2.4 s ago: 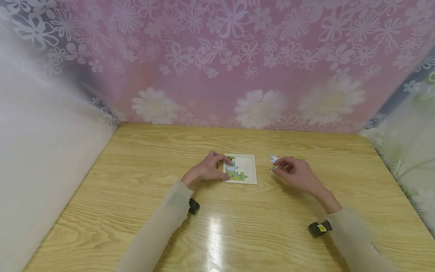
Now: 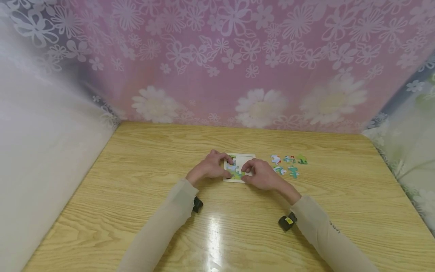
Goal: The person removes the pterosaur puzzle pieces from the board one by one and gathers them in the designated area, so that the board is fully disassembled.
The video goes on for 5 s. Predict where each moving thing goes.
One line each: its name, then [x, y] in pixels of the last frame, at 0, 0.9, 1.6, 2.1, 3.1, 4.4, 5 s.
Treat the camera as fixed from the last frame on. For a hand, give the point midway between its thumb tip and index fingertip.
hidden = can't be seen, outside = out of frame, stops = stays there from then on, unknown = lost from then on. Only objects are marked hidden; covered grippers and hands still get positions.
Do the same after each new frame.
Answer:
light green puzzle piece: [239, 175] [244, 174] [274, 172] [295, 171] [306, 172] hidden [309, 172]
left hand: [237, 171] [237, 171] [237, 172] [237, 172] [238, 172] [233, 160] [234, 161]
right hand: [247, 175] [252, 171] [282, 169] [303, 167] [311, 169] [274, 162] [249, 159]

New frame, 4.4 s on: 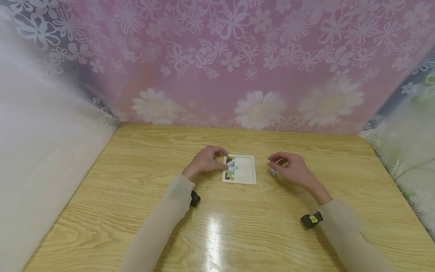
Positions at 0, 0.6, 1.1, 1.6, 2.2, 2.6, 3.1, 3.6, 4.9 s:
brown, green and blue corner puzzle piece: [230, 160] [230, 160] [230, 160] [230, 160] [230, 159] [232, 158] [237, 160] [252, 168] [280, 184]
right hand: [273, 162] [248, 160] [240, 161] [239, 163] [239, 159] [239, 157] [245, 158] [260, 165] [287, 180]

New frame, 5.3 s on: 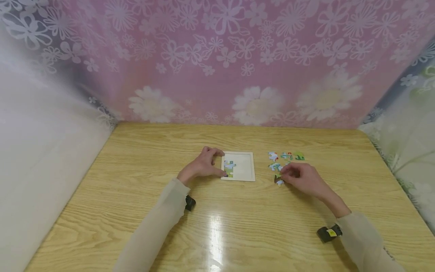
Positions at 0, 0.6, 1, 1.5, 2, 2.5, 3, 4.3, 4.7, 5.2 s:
pale blue puzzle piece: [230, 165] [230, 165] [230, 165] [230, 165] [228, 165] [229, 164] [228, 164] [264, 164] [281, 170] [292, 180]
right hand: [285, 176] [273, 168] [257, 164] [242, 160] [236, 163] [237, 163] [236, 162] [272, 161] [289, 168] [300, 176]

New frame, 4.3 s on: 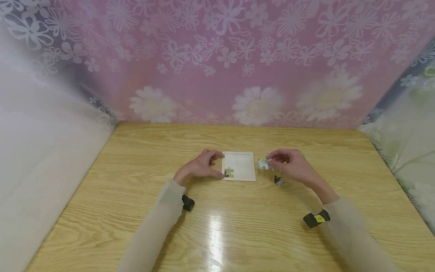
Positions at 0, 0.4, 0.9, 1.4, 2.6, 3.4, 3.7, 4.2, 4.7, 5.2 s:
pale blue puzzle piece: [264, 164] [281, 170] [292, 180] [295, 180] hidden [295, 181] stops
right hand: [272, 161] [289, 168] [300, 176] [302, 177] [259, 167] [240, 170] stops

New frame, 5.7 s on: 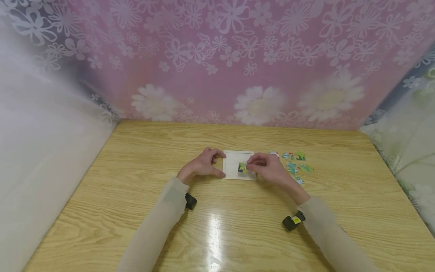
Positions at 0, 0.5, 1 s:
green corner puzzle piece with dark patch: [243, 168] [261, 170] [278, 173]
right hand: [251, 165] [268, 167] [286, 170]

